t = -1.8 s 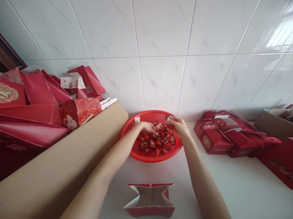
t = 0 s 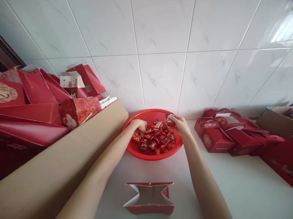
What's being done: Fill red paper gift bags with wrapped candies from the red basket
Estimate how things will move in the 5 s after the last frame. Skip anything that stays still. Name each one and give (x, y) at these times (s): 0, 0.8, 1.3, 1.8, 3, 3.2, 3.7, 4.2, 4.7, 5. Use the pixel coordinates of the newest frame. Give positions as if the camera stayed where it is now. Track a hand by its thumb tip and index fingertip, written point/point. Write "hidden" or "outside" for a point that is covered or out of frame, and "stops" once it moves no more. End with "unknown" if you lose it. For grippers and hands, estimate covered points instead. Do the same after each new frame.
left hand: (141, 137)/(145, 134) (157, 140)/(160, 137) (153, 127)/(158, 129) (153, 127)/(159, 128) (161, 121)/(162, 118) (163, 118)/(165, 116) (162, 115)/(164, 113) (160, 117)/(163, 116) (155, 135)/(157, 133) unknown
right hand: (167, 116)/(169, 118) (168, 115)/(170, 117) (168, 114)/(169, 117) (172, 114)/(170, 114) (171, 114)/(171, 114) (172, 113)/(171, 113) (172, 114)/(170, 112) (171, 114)/(172, 115) stops

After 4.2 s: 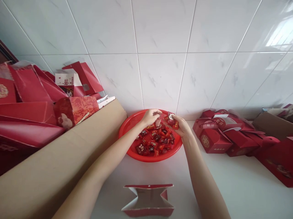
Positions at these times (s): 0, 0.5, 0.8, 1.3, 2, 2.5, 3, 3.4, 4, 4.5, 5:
handful of wrapped candies: (171, 120) (172, 120) (172, 120) (172, 120) (172, 120) (173, 121) (172, 121) (172, 121) (172, 121) (171, 125) (168, 154)
left hand: (159, 117)/(162, 116) (154, 135)/(156, 133) unknown
right hand: (170, 115)/(171, 115) (171, 115)/(172, 114) (171, 114)/(172, 115) (171, 114)/(171, 114) (171, 114)/(171, 114) (171, 115)/(171, 113) (172, 115)/(171, 114) (171, 115)/(170, 114) (171, 115)/(171, 115) (168, 116)/(167, 116) (168, 148)/(169, 145)

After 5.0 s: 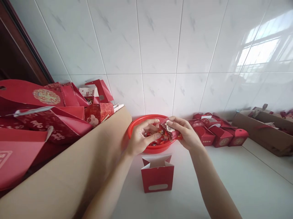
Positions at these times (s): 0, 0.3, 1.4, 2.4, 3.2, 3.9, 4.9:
red paper gift bag with window: (157, 175) (157, 175) (158, 168) (157, 168) (156, 161) (158, 159) (160, 157)
handful of wrapped candies: (168, 130) (166, 135) (155, 149) hidden hidden hidden hidden
left hand: (162, 134)/(159, 123) (162, 138)/(160, 127) (149, 163)/(152, 151) (149, 161)/(154, 151) (152, 150)/(155, 147) (153, 142)/(155, 131) (150, 139)/(153, 134)
right hand: (167, 122)/(168, 124) (163, 127)/(165, 131) (154, 146)/(153, 150) (145, 142)/(150, 149) (162, 158)/(156, 142) (163, 143)/(161, 139) (161, 133)/(161, 132)

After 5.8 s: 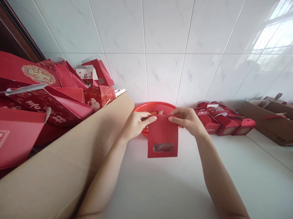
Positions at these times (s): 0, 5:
red paper gift bag with window: (163, 136) (248, 131)
right hand: (168, 118)/(170, 119) (187, 159)/(181, 153)

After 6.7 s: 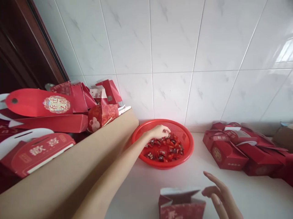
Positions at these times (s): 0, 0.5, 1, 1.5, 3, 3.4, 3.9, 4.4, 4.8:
left hand: (168, 135)/(171, 135) (173, 140)/(170, 137) (161, 136)/(163, 135) (168, 140)/(167, 134) (161, 140)/(172, 135) (173, 151)/(175, 141) (173, 151)/(176, 143) (170, 141)/(171, 138) (166, 141)/(170, 140)

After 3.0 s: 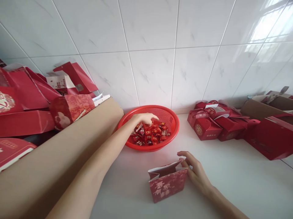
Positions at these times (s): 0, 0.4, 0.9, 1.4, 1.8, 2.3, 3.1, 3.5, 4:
left hand: (148, 126)/(158, 120) (160, 135)/(162, 125) (160, 134)/(163, 127) (156, 126)/(158, 123) (153, 127)/(156, 125) (153, 128)/(158, 125) (153, 125)/(154, 127) (144, 126)/(147, 127) (148, 141)/(149, 134)
right hand: (181, 158)/(177, 157) (182, 157)/(177, 158) (181, 157)/(177, 160) (181, 157)/(178, 164) stops

